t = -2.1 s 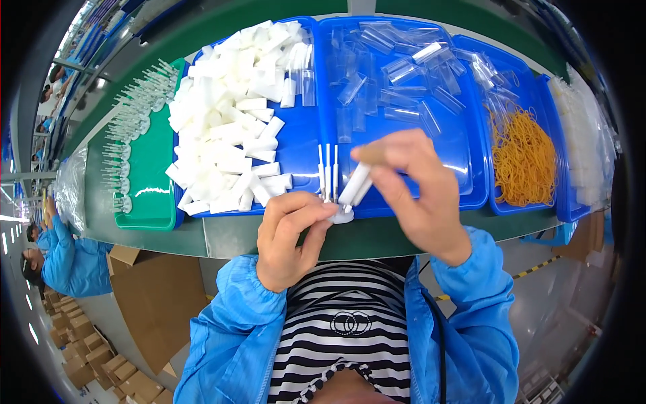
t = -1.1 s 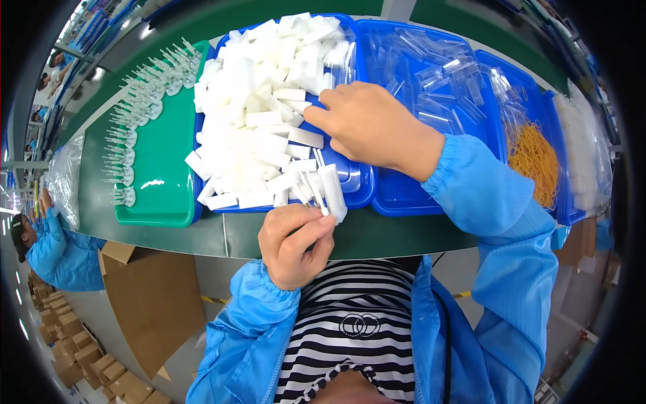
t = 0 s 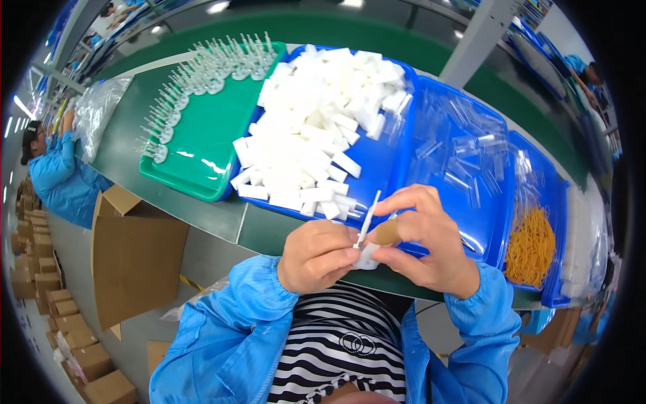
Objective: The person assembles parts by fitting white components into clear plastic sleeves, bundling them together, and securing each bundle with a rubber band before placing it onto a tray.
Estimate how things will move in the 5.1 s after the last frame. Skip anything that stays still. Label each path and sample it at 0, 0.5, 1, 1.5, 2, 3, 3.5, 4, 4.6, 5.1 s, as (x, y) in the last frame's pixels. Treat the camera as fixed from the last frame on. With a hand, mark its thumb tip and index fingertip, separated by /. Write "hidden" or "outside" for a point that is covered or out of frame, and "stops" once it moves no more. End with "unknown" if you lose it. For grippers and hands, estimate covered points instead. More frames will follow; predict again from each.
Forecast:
white pronged assembly with round base: (364, 242) (352, 218) (360, 216) (373, 208) (378, 214) (366, 218) (330, 205) (312, 186) (344, 200) (373, 216)
white foam piece: (371, 252) (363, 216) (371, 216) hidden hidden hidden hidden hidden hidden hidden
white foam piece: hidden hidden (400, 177) (377, 227) (402, 221) (383, 224) hidden hidden hidden hidden
white foam piece: hidden hidden hidden hidden hidden hidden hidden (352, 180) (376, 174) (404, 207)
left hand: (361, 254)/(358, 248) (352, 243)/(359, 237) (350, 245)/(369, 236) (362, 242)/(377, 232) (365, 245)/(389, 233) (351, 236)/(360, 235) (326, 230)/(323, 220) (310, 211)/(311, 201) (335, 234)/(360, 220) (352, 250)/(381, 240)
right hand: (376, 254)/(377, 233) (364, 161)/(353, 143) (399, 188)/(393, 161) (397, 243)/(389, 218) (410, 227)/(407, 205) (394, 227)/(397, 207) (380, 188)/(380, 161) (368, 173)/(364, 162) (394, 184)/(385, 145) (416, 195)/(415, 176)

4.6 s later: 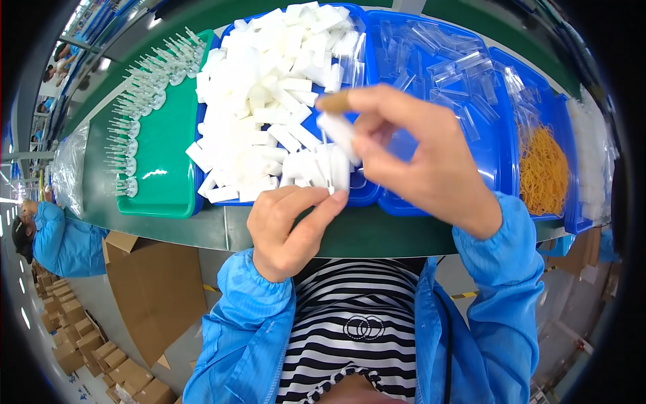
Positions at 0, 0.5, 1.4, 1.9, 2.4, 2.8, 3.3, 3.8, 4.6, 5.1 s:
white pronged assembly with round base: (318, 174) (356, 182) (346, 193) (291, 174) (295, 175) (337, 186) (349, 187) (367, 190) (430, 203) (418, 180)
white foam piece: (340, 136) (385, 167) (354, 204) hidden hidden hidden hidden hidden hidden hidden
white foam piece: (304, 136) (304, 136) (304, 136) (304, 136) (327, 130) (384, 95) (377, 181) (376, 193) hidden hidden
clear plastic sleeve: (469, 121) (469, 121) (469, 121) (469, 121) (469, 121) (469, 121) (469, 121) (469, 121) (469, 121) (474, 136)
left hand: (321, 212)/(340, 192) (344, 225)/(372, 208) (335, 210)/(337, 204) (298, 204)/(288, 199) (303, 202)/(293, 201) (332, 223)/(347, 218) (338, 229)/(365, 218) (349, 211)/(357, 207) (431, 229)/(434, 195) (418, 206)/(421, 178)
right hand: (366, 141)/(339, 98) (396, 148)/(389, 125) (372, 192)/(369, 184) (361, 148)/(354, 147) (356, 158)/(343, 149) (387, 97)/(384, 78) (383, 164)/(379, 147) (383, 196)/(379, 184) (439, 232)/(451, 214) (470, 132)/(474, 115)

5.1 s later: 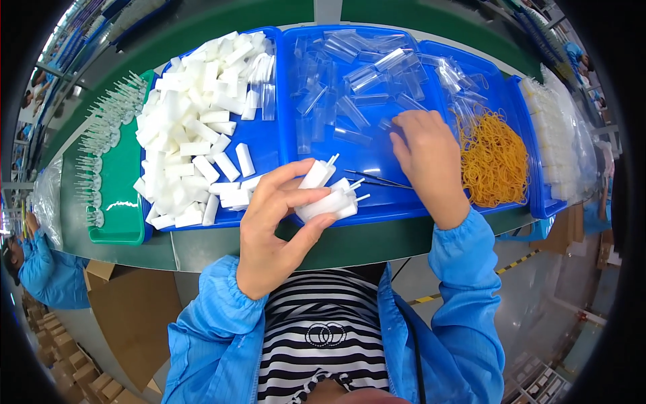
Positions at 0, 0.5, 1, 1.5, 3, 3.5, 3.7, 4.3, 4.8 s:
white pronged assembly with round base: (325, 194) (325, 197) (321, 197) (318, 198) (325, 201) (336, 212) (336, 215) (294, 190) (305, 196)
clear plastic sleeve: (386, 139) (379, 162) (370, 184) (369, 186) (355, 194) hidden hidden hidden hidden
clear plastic sleeve: (352, 136) (352, 136) (352, 136) (352, 136) (352, 136) (352, 136) (352, 136) (355, 150) (357, 161)
left hand: (330, 218)/(326, 191) (328, 217)/(325, 194) (322, 213)/(320, 189) (323, 215)/(317, 189) (320, 221)/(321, 191) (322, 244)/(309, 207) (321, 242)/(318, 207) (293, 215)/(290, 195) (299, 221)/(293, 194)
right hand: (396, 134)/(398, 116) (361, 172)/(390, 128) (341, 191)/(369, 169) (338, 188)/(366, 168) (355, 194)/(365, 173) (354, 227)/(373, 184) (353, 236)/(370, 194) (363, 151)/(348, 121) (362, 161)/(363, 116)

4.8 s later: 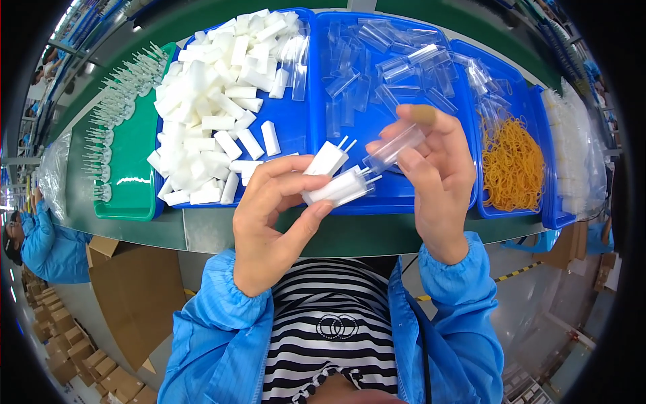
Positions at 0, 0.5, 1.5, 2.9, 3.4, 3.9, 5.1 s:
white pronged assembly with round base: (335, 180) (339, 178) (340, 182) (322, 173) (334, 174) (338, 178) (340, 182)
clear plastic sleeve: (394, 148) (379, 165) (371, 175) hidden hidden hidden hidden
clear plastic sleeve: (388, 99) (388, 99) (388, 99) hidden (382, 157) (374, 175) (384, 173)
left hand: (326, 205)/(323, 176) (330, 202)/(327, 174) (333, 211)/(329, 176) (314, 197)/(310, 170) (328, 194)/(325, 169) (329, 192)/(327, 169) (341, 209)/(343, 184)
right hand: (400, 149)/(403, 105) (376, 170)/(390, 134) (374, 184)/(383, 151) (399, 117)/(395, 82) (381, 164)/(395, 119) (379, 183)/(384, 153) (381, 184)/(385, 146)

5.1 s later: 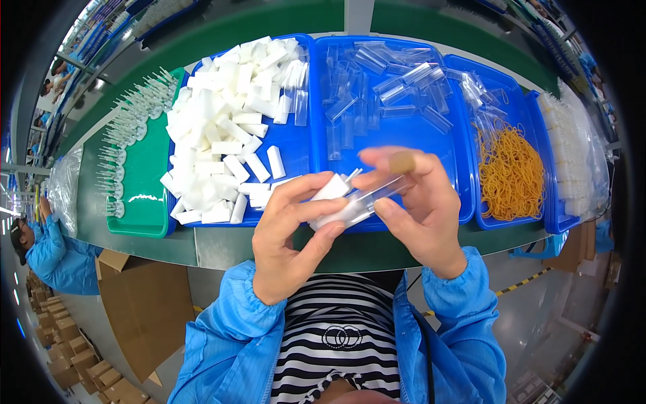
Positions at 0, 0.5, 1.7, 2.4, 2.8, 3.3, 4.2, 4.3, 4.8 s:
white pronged assembly with round base: (340, 202) (335, 199) (350, 212) (343, 214) (324, 194) (333, 196) stops
clear plastic sleeve: (436, 119) (436, 119) (436, 119) (436, 119) (422, 138) (391, 178) (370, 206) stops
left hand: (342, 227)/(343, 204) (336, 225)/(333, 189) (330, 237)/(318, 198) (335, 231)/(340, 205) (318, 214)/(318, 190) (331, 216)/(330, 192) (336, 210)/(330, 195) (338, 213)/(333, 198) (337, 217)/(336, 200)
right hand: (377, 203)/(379, 167) (370, 196)/(370, 168) (371, 225)/(392, 190) (363, 236)/(376, 207) (438, 143)/(432, 124) (384, 185)/(404, 135) (356, 213)/(377, 186) stops

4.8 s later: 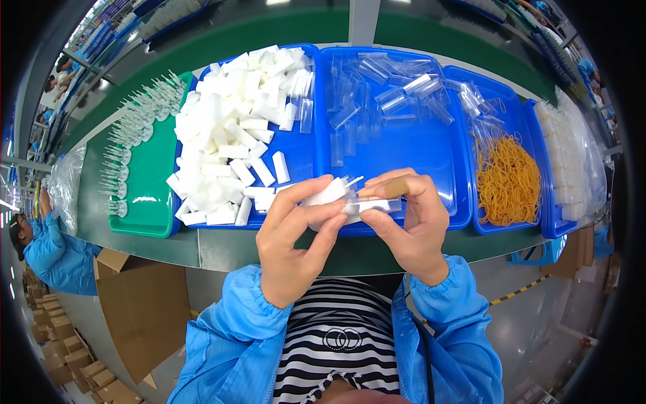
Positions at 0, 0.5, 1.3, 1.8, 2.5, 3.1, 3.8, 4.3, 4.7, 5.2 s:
white pronged assembly with round base: (336, 202) (338, 194) (360, 209) (362, 209) (342, 190) (342, 176) (355, 149) (349, 153) (347, 159) (344, 157)
clear plastic sleeve: (400, 120) (400, 120) (400, 120) (400, 120) (411, 130) (424, 143) (424, 117) (393, 150) (387, 164) (383, 162)
left hand: (339, 220)/(339, 203) (339, 213)/(342, 185) (346, 238)/(335, 201) (348, 236)/(349, 204) (334, 205)/(337, 177) (346, 195)/(344, 169) (356, 171)/(354, 145) (351, 170)/(350, 148) (353, 172)/(354, 158) (352, 171)/(355, 155)
right hand: (361, 215)/(377, 191) (368, 203)/(370, 182) (375, 226)/(390, 192) (374, 226)/(392, 199) (412, 146)/(400, 127) (407, 146)/(417, 127) (421, 116)/(430, 95) (372, 150)/(390, 136) (363, 162)/(383, 149) (368, 159)/(382, 148)

